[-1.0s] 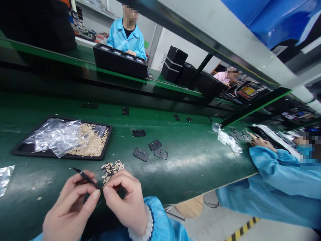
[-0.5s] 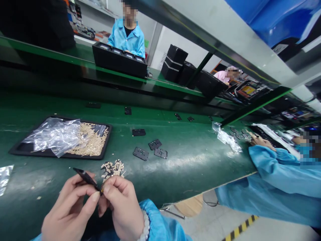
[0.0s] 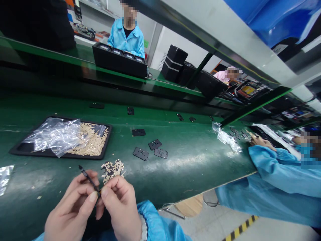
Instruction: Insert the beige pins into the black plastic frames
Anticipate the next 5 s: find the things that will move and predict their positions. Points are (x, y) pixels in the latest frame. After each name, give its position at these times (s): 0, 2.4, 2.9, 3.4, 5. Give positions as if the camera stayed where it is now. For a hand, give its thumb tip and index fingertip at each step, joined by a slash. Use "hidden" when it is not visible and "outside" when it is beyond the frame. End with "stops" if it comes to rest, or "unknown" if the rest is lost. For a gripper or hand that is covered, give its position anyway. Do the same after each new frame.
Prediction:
black plastic frame: (89, 180) hidden (98, 183) (95, 190) (171, 112)
right hand: (97, 186)/(104, 195) (107, 194)/(99, 195) (107, 184)/(100, 185) (96, 200)/(109, 193) (162, 113)/(160, 115)

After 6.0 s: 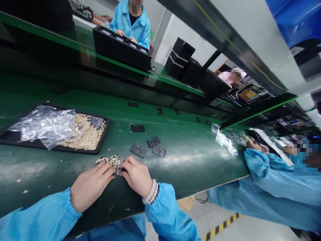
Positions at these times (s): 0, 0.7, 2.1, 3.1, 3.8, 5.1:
small beige-backed pin: (118, 171) (117, 177) (114, 194) (88, 175) (71, 152) (77, 152)
left hand: (114, 173)/(114, 175) (112, 176)/(113, 176) (112, 189)/(114, 194) (85, 178)/(87, 178) (65, 150)/(71, 157) (73, 152)/(73, 155)
right hand: (120, 172)/(119, 170) (120, 175)/(121, 176) (115, 202)/(110, 200) (91, 174)/(85, 176) (99, 136)/(89, 134) (104, 134)/(97, 131)

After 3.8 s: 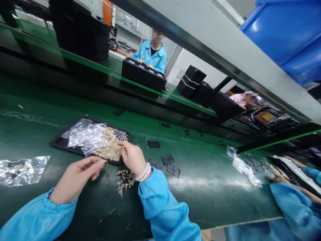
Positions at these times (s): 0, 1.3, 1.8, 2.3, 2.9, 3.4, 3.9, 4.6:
black plastic frame: (166, 125) (166, 125) (176, 123) (161, 148) (138, 188) (146, 201) (138, 196) (148, 193)
small beige-backed pin: (106, 161) (109, 161) (119, 168) (128, 174) (124, 190) (126, 203) (105, 207) (107, 205)
right hand: (124, 149)/(117, 146) (128, 148)/(122, 144) (172, 124)/(173, 122) (142, 147)/(142, 148) (126, 189)/(127, 194) (124, 200)/(127, 208) (105, 206)/(109, 216) (109, 205)/(114, 211)

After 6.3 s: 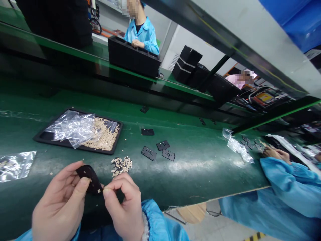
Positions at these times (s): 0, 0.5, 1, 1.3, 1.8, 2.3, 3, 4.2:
black plastic frame: hidden hidden hidden (100, 178) (108, 183) (109, 189) (112, 188) (114, 192)
right hand: (106, 189)/(102, 198) (108, 190)/(102, 197) (99, 205)/(89, 204) (114, 182)/(101, 185) (112, 179)/(114, 182) (114, 195)/(116, 193) (113, 199)/(119, 196) (112, 196)/(119, 194)

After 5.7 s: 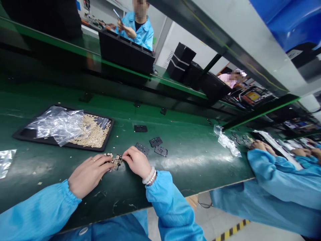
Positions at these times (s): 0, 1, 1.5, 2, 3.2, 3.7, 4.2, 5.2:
small beige-backed pin: (121, 159) (120, 160) (105, 165) (90, 163) (91, 160) (89, 157) (89, 150) hidden
left hand: (106, 167)/(115, 168) (113, 161)/(115, 158) (103, 167)/(104, 169) (89, 162)/(90, 165) (87, 162)/(91, 163) (84, 161)/(89, 160) (85, 152)/(87, 153) (138, 151)/(140, 149)
right hand: (123, 157)/(121, 160) (120, 154)/(122, 162) (109, 166)/(104, 167) (105, 147)/(102, 151) (91, 161)/(89, 162) (93, 158)/(88, 163) (103, 136)/(98, 136) (161, 166)/(158, 174)

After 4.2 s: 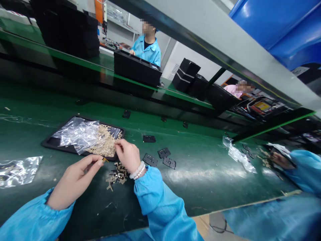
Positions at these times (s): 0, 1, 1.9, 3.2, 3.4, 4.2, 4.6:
black plastic frame: (150, 160) (150, 163) (148, 163) (146, 163) (146, 164) (157, 167) (157, 167)
small beige-backed pin: (105, 159) hidden hidden hidden hidden (147, 178) (152, 181)
left hand: (103, 161)/(102, 162) (147, 162)/(148, 160) (142, 159)/(141, 162) (132, 159)/(135, 163) (134, 162)/(138, 164) (152, 182)/(144, 182) (154, 182)/(147, 189)
right hand: (116, 146)/(112, 146) (173, 180)/(169, 189) (149, 170)/(147, 166) (149, 169)/(145, 165) (148, 169)/(143, 166) (150, 179)/(147, 175) (157, 183)/(153, 185)

